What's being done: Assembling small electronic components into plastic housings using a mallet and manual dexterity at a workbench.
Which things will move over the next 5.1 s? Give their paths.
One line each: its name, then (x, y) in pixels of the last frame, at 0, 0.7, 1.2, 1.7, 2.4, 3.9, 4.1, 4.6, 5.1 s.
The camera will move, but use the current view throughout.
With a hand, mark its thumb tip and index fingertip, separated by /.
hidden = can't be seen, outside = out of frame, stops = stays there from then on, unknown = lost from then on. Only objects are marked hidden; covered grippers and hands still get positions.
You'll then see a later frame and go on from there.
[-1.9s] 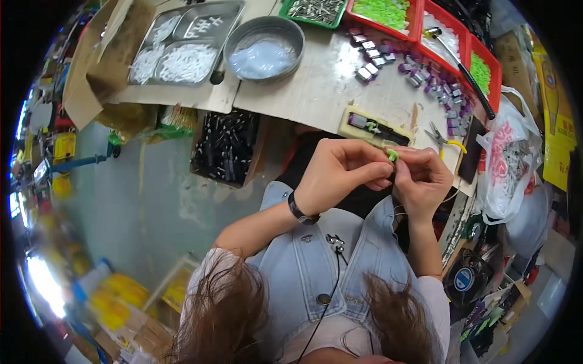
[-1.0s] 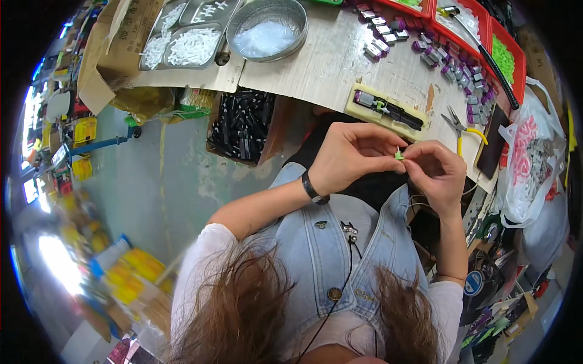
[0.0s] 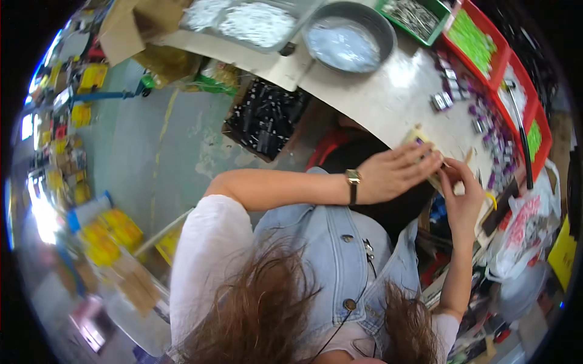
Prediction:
thin white plastic rod: hidden hidden hidden (350, 20) (414, 116) (445, 171) stops
pale grey plastic slider: hidden hidden hidden hidden (441, 147) (448, 175) stops
left hand: (409, 178)/(436, 162) outside outside (343, 8)/(347, 4) (395, 105)/(397, 98) (428, 179)/(447, 166) (431, 182)/(451, 162) (430, 169)/(444, 147) (439, 148)/(449, 118)
right hand: (444, 171)/(446, 164) (434, 168)/(439, 161) (529, 228)/(532, 224) (541, 252)/(542, 241) (438, 161)/(446, 143) (440, 183)/(452, 170) (448, 184)/(463, 168) (542, 88)/(544, 84) (527, 56)/(531, 54)

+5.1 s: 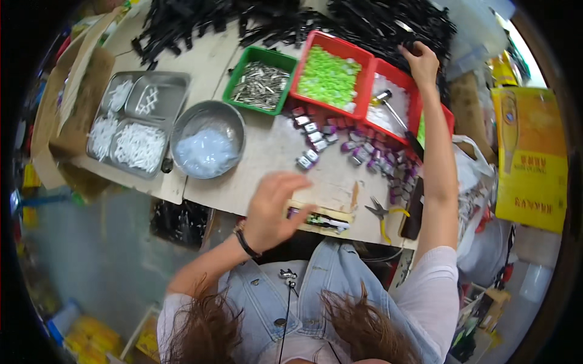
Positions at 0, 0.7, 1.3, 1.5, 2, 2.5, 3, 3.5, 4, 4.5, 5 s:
small mallet with black handle: (405, 129) (406, 124) (399, 222) (390, 236) (379, 240) (385, 183) (412, 135) stops
yellow-handled pliers: (383, 215) (383, 215) (383, 215) (383, 215) (383, 215) (383, 215) (383, 215) (399, 217) (324, 231) (304, 223) (258, 228)
black housing cover: (410, 47) (327, 216) (324, 216) (328, 220) (328, 216) (326, 216) (296, 215) (261, 213) (290, 239) (269, 235) (200, 213)
left hand: (313, 207)/(310, 180) (307, 218)/(316, 202) (309, 220)/(320, 195) (312, 234)/(328, 206) (307, 223)/(322, 206) (311, 227)/(323, 208) (354, 218)/(355, 210) (261, 215)/(273, 209) (301, 242)/(299, 228) (283, 238)/(281, 224) (197, 217)/(203, 216)
right hand: (406, 52)/(410, 47) (418, 145)/(423, 127) (395, 243)/(389, 236) (385, 257)/(385, 253) (367, 254)/(375, 256) (387, 203)/(392, 197) (394, 184)/(401, 165) (391, 212)/(389, 208) (328, 236)/(332, 231) (312, 228)/(315, 225) (263, 228)/(263, 223)

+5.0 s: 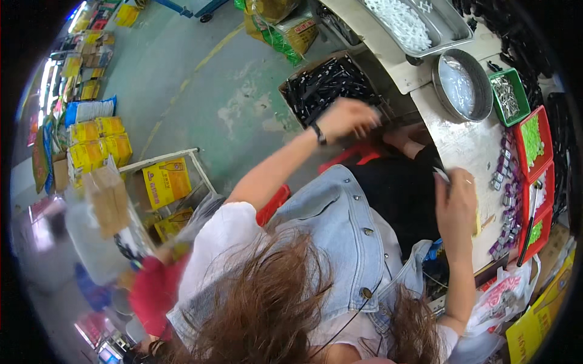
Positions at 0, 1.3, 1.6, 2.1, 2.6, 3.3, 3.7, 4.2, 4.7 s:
yellow-handled pliers: (444, 177) (486, 254) stops
small silver motor with purple cap: hidden hidden (505, 211) (493, 214) (490, 213) (489, 222) (485, 213) (471, 193) (474, 195)
left hand: (371, 116)/(373, 121) (507, 149)/(518, 155) (455, 210)/(471, 216) (448, 221)/(476, 218) (448, 217)/(480, 213) (485, 85)/(486, 78) (493, 88)/(496, 82) (508, 88)/(507, 89) (513, 139)/(511, 134)
right hand: (445, 181)/(450, 178) (490, 195)/(495, 186) (496, 210)/(503, 203) (489, 215)/(495, 211) (484, 213)/(490, 208) (480, 217)/(488, 212) (474, 214)/(484, 208) (463, 201)/(474, 192) (525, 146)/(527, 145)

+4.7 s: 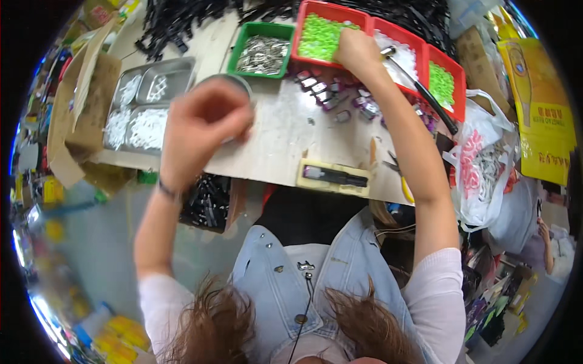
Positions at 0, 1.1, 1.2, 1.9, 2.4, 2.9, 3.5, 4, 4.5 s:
small white gear: hidden (338, 194) (344, 197) (328, 183) (321, 173) (324, 174) hidden hidden hidden
small metal pins: hidden (338, 197) (344, 200) hidden hidden hidden (338, 160) (325, 181) hidden
left hand: (248, 113)/(245, 111) (332, 203)/(332, 196) (339, 205)/(339, 199) (320, 190)/(322, 183) (321, 193)/(328, 187) (313, 186)/(316, 177) (336, 171)/(336, 164) (322, 187)/(323, 181) (328, 191)/(328, 188)
right hand: (343, 49)/(346, 44) (349, 193)/(346, 181) (355, 194)/(351, 181) (342, 181)/(343, 176) (348, 171)/(346, 166) (386, 66)/(385, 59) (368, 125)/(367, 123) (334, 182)/(337, 174) (348, 179)/(348, 172)

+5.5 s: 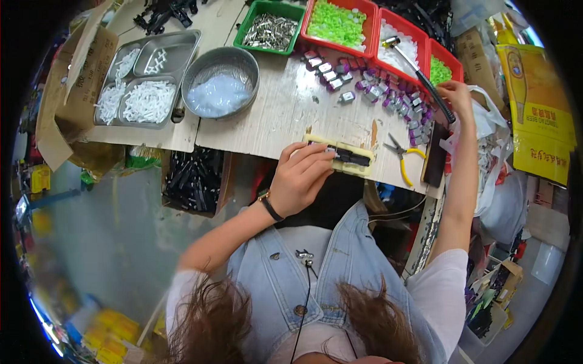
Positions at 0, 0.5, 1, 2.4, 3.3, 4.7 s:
small white gear: hidden (369, 156) (368, 173) (352, 182) (350, 182) (341, 153)
left hand: (325, 171)/(327, 168) (363, 177)/(365, 175) (364, 180)/(365, 178) (342, 191)/(346, 185) (346, 197)/(347, 168) (157, 54)/(154, 41)
right hand: (439, 89)/(439, 86) (377, 157)/(377, 147) (374, 175)/(377, 169) (357, 186)/(361, 182) (360, 184)/(360, 178) (489, 148)/(492, 144)

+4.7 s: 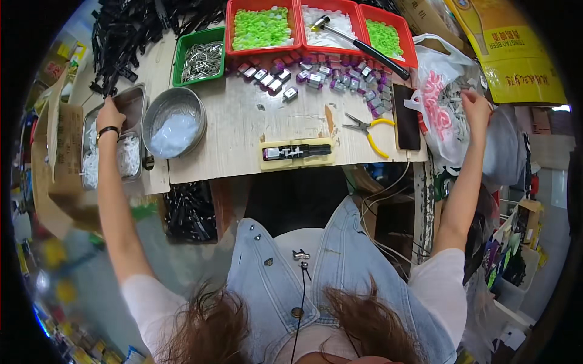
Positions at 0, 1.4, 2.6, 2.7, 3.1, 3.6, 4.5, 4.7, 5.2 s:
thin white plastic rod: hidden (184, 137) (245, 154) (265, 154) (304, 152) hidden hidden hidden hidden
pale grey plastic slider: hidden (231, 137) (324, 149) (330, 150) (328, 156) (308, 152) (313, 151) hidden hidden
black housing cover: hidden hidden hidden hidden hidden hidden outside (278, 42) (308, 154)
left hand: (118, 114)/(112, 103) (180, 141)/(177, 137) (265, 148)/(260, 143) (273, 155)/(267, 149) (302, 161)/(298, 148) (298, 163)/(301, 152) (298, 144)/(295, 118) (284, 81)/(285, 67) (297, 165)/(296, 144)
right hand: (460, 91)/(463, 87) (262, 124)/(247, 114) (318, 138)/(316, 134) (337, 136)/(334, 134) (338, 144)/(335, 143) (324, 149)/(329, 145) outside (311, 61)/(305, 36) (326, 157)/(319, 142)

